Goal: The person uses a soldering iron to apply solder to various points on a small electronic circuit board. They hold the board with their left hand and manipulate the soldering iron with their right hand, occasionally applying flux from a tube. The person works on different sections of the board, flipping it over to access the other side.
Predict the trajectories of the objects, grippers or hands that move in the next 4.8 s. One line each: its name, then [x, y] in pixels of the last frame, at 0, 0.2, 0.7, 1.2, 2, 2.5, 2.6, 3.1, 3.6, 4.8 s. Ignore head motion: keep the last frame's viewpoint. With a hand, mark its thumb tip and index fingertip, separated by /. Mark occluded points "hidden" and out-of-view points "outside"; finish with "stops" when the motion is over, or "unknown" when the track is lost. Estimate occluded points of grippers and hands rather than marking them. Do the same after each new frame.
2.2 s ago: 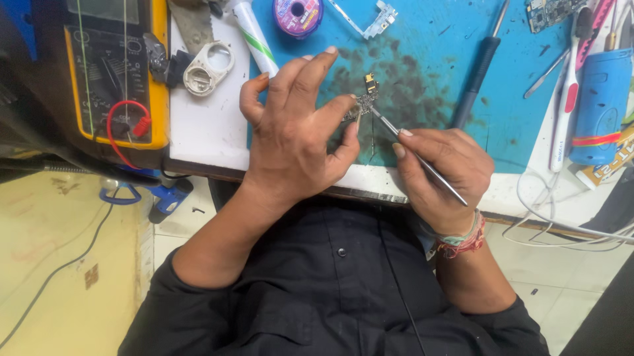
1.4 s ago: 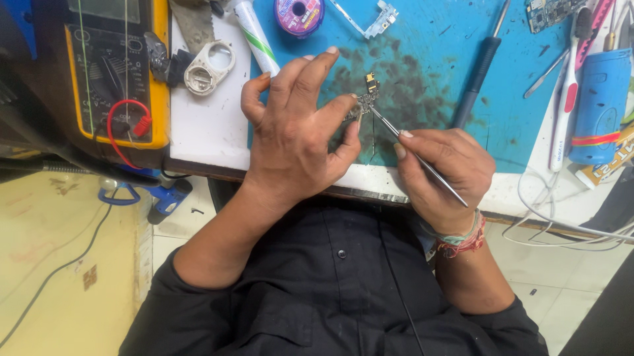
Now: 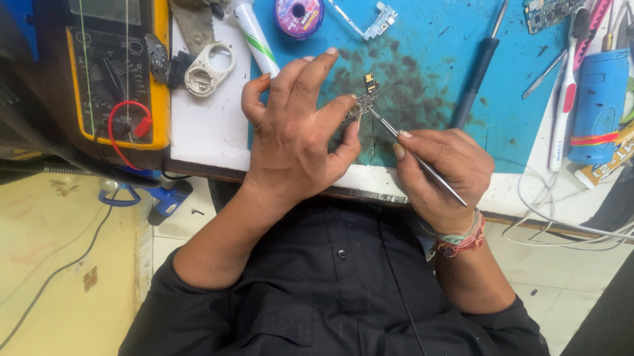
small narrow circuit board with gold connector: [359, 105] [358, 105] [358, 104] [358, 103] [357, 103] [352, 102] [352, 102] [350, 104] [348, 105] [352, 86]
silver metal tweezers: [418, 156] [416, 156] [416, 157] [416, 156] [414, 151] [446, 77] [452, 26] stops
dark corded soldering iron: [475, 79] [475, 79] [475, 79] [475, 79] [475, 79] [475, 79] [475, 79] [487, 90] outside [440, 53]
left hand: [349, 127]/[344, 108] [348, 128]/[345, 107] [349, 128]/[345, 107] [350, 126]/[345, 105] [350, 125]/[344, 104] [350, 124]/[341, 94] [349, 125]/[342, 93] [348, 126]/[340, 96] [346, 126]/[342, 97] [348, 117]/[342, 78]
right hand: [399, 145]/[403, 136] [396, 145]/[402, 134] [395, 146]/[401, 137] [398, 146]/[402, 135] [396, 143]/[401, 133] [447, 112]/[457, 75] [468, 107]/[486, 66] [487, 113]/[481, 97] [592, 132]/[614, 109] [426, 74]/[420, 21]

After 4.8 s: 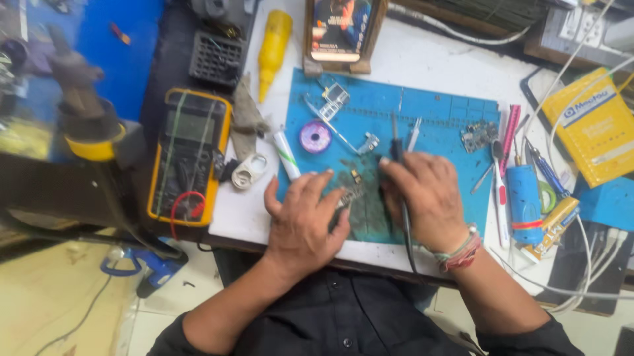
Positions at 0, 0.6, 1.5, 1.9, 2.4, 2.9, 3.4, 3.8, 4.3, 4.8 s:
small narrow circuit board with gold connector: [348, 196] [339, 194] [338, 195] [338, 195] [338, 196] [338, 195] [347, 190] [341, 187] [335, 184] [335, 184]
dark corded soldering iron: [401, 183] [421, 217] [414, 224] [413, 224] [411, 223] [416, 222] [431, 227] [420, 229] [413, 231] [413, 231]
right hand: [394, 189]/[388, 163] [401, 204]/[404, 186] [378, 213]/[384, 202] [378, 213]/[384, 202] [377, 215]/[383, 204] [382, 212]/[387, 203] [395, 214]/[402, 207] [387, 219]/[392, 211] [379, 222]/[386, 211] [379, 222]/[385, 212]

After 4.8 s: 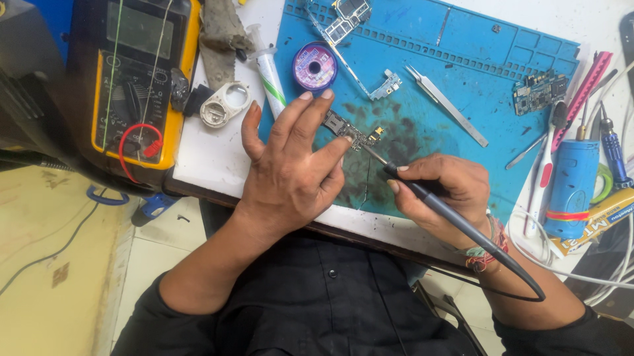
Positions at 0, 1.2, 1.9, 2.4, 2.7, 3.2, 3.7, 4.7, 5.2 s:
small narrow circuit board with gold connector: [347, 131] [344, 125] [362, 134] [363, 128] [363, 127] [363, 126] [363, 127] [368, 129] [372, 149]
dark corded soldering iron: [437, 205] [407, 188] [446, 199] [444, 201] [438, 203] [434, 200] [434, 201] [465, 193] [452, 200]
left hand: [340, 164]/[344, 144] [337, 156]/[333, 135] [359, 177]/[344, 124] [353, 171]/[347, 132] [352, 172]/[345, 138] [353, 172]/[346, 140] [353, 172]/[346, 140] [361, 169]/[347, 135] [345, 170]/[346, 134]
right hand: [394, 184]/[404, 173] [386, 171]/[388, 142] [421, 191]/[438, 140] [400, 182]/[410, 172] [392, 186]/[403, 174] [387, 187]/[397, 172] [388, 186]/[398, 172] [427, 166]/[439, 153] [406, 177]/[415, 170]

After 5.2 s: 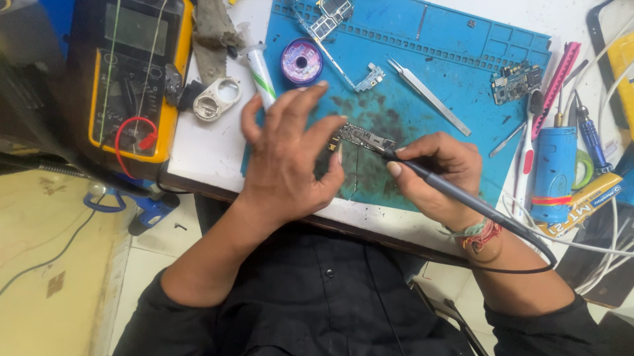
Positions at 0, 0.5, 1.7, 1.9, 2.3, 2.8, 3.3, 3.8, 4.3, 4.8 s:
dark corded soldering iron: [441, 184] [430, 181] [428, 180] [428, 181] [434, 181] [430, 178] [429, 177] [434, 182] [435, 180] [429, 178]
right hand: [395, 164]/[404, 157] [385, 166]/[396, 153] [383, 167]/[392, 153] [383, 167]/[392, 152] [387, 163]/[396, 150] [388, 164]/[397, 150] [389, 164]/[398, 150] [390, 162]/[400, 153] [394, 161]/[402, 152] [385, 162]/[394, 151]

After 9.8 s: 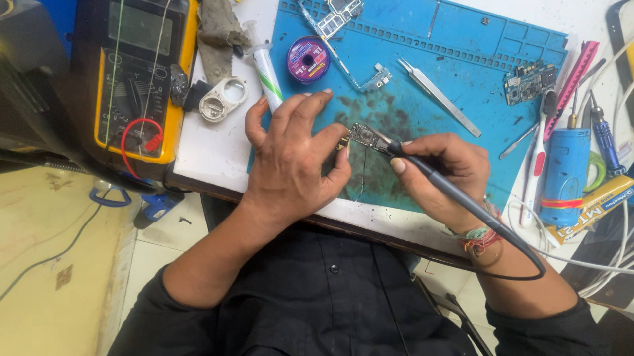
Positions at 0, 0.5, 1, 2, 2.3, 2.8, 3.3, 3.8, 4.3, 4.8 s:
small narrow circuit board with gold connector: [371, 138] [370, 147] [366, 149] [356, 153] stops
left hand: [345, 153]/[340, 134] [338, 145]/[347, 127] [372, 187]/[343, 122] [356, 181]/[347, 137] stops
right hand: [399, 161]/[408, 148] [403, 162]/[413, 154] [404, 161]/[414, 151] [408, 160]/[419, 156] stops

